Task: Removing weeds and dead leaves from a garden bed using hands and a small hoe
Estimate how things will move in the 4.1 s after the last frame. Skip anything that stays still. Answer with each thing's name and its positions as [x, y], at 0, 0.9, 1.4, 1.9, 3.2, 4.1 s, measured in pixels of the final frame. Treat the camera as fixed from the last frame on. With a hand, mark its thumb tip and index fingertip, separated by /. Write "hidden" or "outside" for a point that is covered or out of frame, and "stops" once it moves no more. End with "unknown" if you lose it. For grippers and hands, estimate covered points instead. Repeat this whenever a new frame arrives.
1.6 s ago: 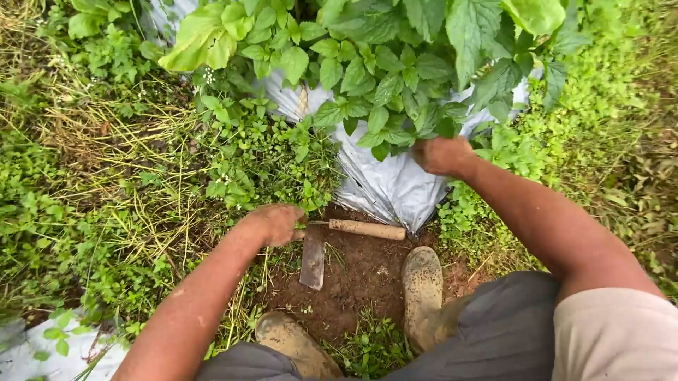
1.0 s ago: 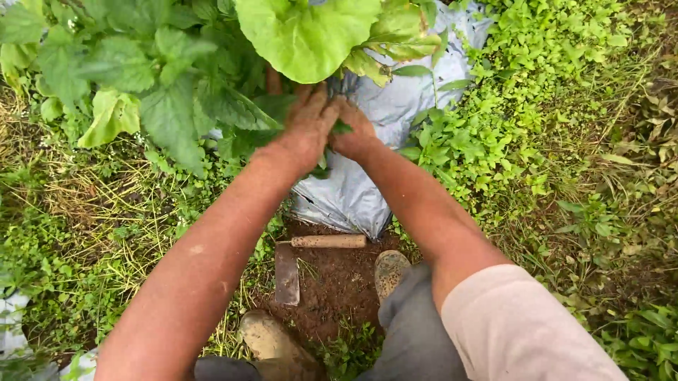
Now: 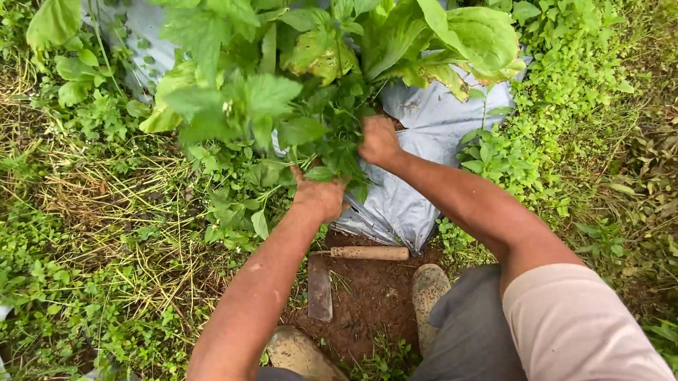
large bunch of leafy weeds: [275, 116] [299, 137] [292, 118] [295, 125] [298, 125] [293, 121]
left hand: [346, 204]/[335, 191] [359, 187]/[343, 166] [370, 173]/[341, 172] [356, 186]/[341, 176] [328, 164]/[314, 148] [309, 176]/[314, 166]
right hand: [352, 120]/[361, 113] [399, 155]/[404, 156] [377, 128]/[388, 101] [373, 159]/[378, 150] [390, 136]/[385, 124] [378, 133]/[377, 112]

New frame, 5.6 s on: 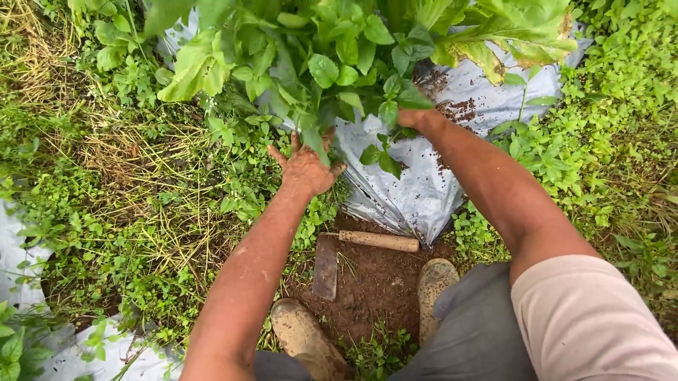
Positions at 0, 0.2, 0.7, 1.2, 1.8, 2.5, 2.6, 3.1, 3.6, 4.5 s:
large bunch of leafy weeds: [328, 69] [320, 71] [356, 64] [349, 60] [284, 93] [313, 66] [278, 84] [253, 64] [273, 72] [272, 131]
left hand: [343, 164]/[326, 137] [358, 184]/[352, 151] [375, 166]/[371, 125] [369, 180]/[367, 140] [366, 181]/[346, 168] [365, 177]/[357, 149] [360, 176]/[355, 152] [360, 176]/[368, 131] [361, 176]/[360, 139] [364, 174]/[359, 156]
right hand: [382, 106]/[381, 89] [383, 107]/[383, 91] [426, 115]/[429, 102] [404, 111]/[411, 101] [379, 115]/[382, 97] [375, 110]/[371, 103] [374, 111]/[366, 99] [340, 88]/[360, 85] [375, 74]/[378, 65] [375, 140]/[367, 131]

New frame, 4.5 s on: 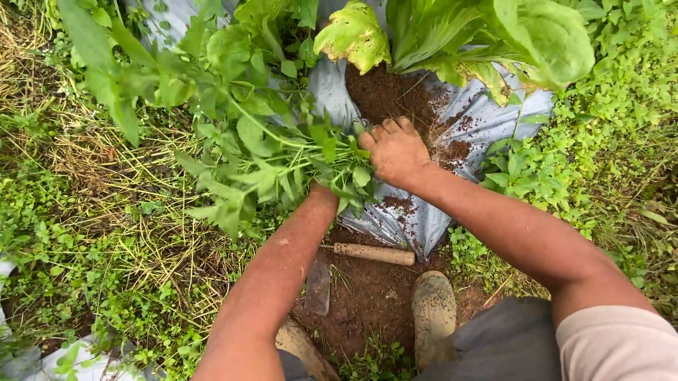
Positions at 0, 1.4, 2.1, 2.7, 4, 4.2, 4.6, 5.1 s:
large bunch of leafy weeds: [270, 143] [373, 102] [355, 158] [358, 180] [252, 285] outside hidden hidden
left hand: [361, 187]/[356, 169] [342, 235]/[349, 194] [395, 216]/[378, 222] [384, 217]/[384, 214] outside/[219, 366] outside unknown
right hand: [377, 156]/[369, 146] [459, 144]/[458, 147] [383, 231]/[389, 215] [379, 265]/[401, 219] [335, 312]/[306, 287] [336, 303]/[309, 288] [345, 287]/[326, 274] [368, 264]/[364, 254]

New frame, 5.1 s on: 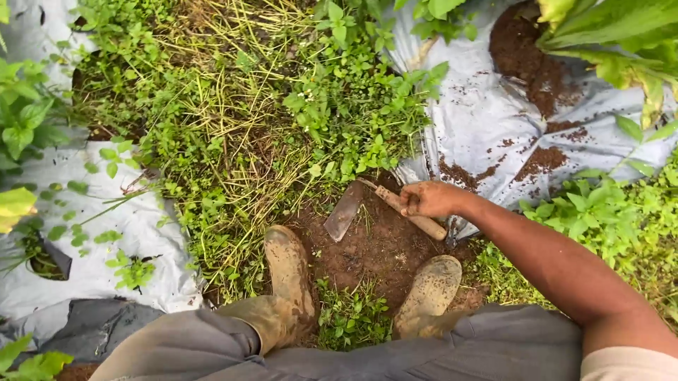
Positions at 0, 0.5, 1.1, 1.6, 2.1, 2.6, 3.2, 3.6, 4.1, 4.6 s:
long-stemmed leafy weed: [445, 13] [445, 13] [445, 13] outside outside outside outside outside outside [458, 174]
left hand: [143, 348]/[145, 344] [410, 147]/[407, 132] [420, 63]/[406, 33] [442, 59]/[432, 63] [448, 27]/[438, 30] outside [445, 8]/[442, 13] [454, 13]/[422, 46] [419, 18]/[436, 1] [390, 141]/[394, 142]
right hand: [406, 213]/[404, 204] [455, 122]/[463, 103] [436, 80]/[462, 51] [435, 82]/[463, 66] [434, 80]/[463, 45] [435, 80]/[464, 45] [433, 84]/[462, 50] [434, 82]/[462, 48] [435, 81]/[462, 47] [433, 100]/[453, 72]

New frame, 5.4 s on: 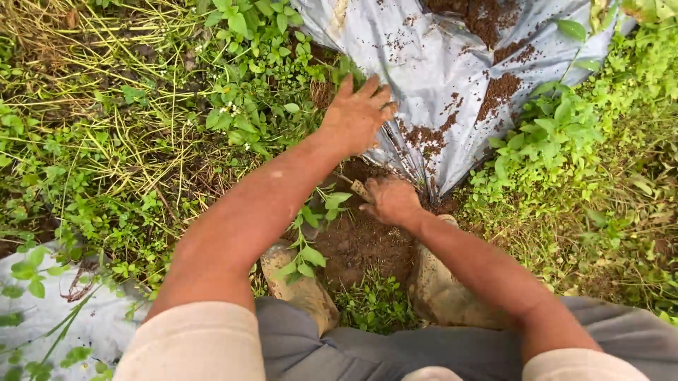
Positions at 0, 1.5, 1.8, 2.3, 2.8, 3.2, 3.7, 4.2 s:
small hoe with wooden handle: [360, 188] [379, 76] [384, 69] [384, 92] [408, 63] [389, 67] [374, 92] [363, 84]
clump of grass and small weeds: [334, 143] [328, 119] [328, 116] [328, 114] [323, 122] [320, 124] [321, 124] [320, 116]
left hand: [377, 139]/[389, 111] [327, 141]/[331, 135] [323, 146]/[329, 141] [320, 146]/[323, 141] [327, 148]/[321, 140] [325, 143]/[319, 143] [318, 141]/[322, 136] [317, 120]/[319, 113]
right hand: [361, 211]/[372, 186] [370, 123]/[376, 107] [370, 123]/[381, 102] [372, 130]/[381, 109] [384, 108]/[396, 89] [368, 112]/[376, 94] [358, 121]/[359, 114] [356, 106]/[363, 91]

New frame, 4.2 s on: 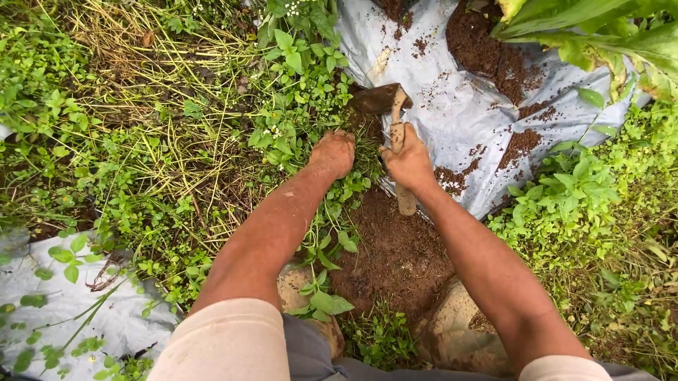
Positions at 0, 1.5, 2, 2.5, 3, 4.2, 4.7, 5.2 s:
small hoe with wooden handle: [397, 125] [400, 118] [431, 82] [392, 128] [397, 113] [425, 112] [424, 128] [421, 125]
clump of grass and small weeds: [350, 148] [347, 152] [346, 153] [344, 158] [350, 166] [332, 190] [305, 188] [305, 193]
left hand: [346, 151]/[348, 145] [341, 163]/[336, 169] [348, 174]/[336, 179] [343, 177]/[335, 179] [340, 175]/[347, 137] [341, 198]/[338, 196] [303, 222]/[293, 219] [370, 163]/[366, 179]
right hand: [388, 143]/[396, 131] [390, 150]/[396, 130] [398, 126]/[413, 108] [385, 152]/[388, 137] [383, 150]/[390, 130] [407, 150]/[411, 128] [414, 169]/[422, 153] [423, 156]/[425, 141]

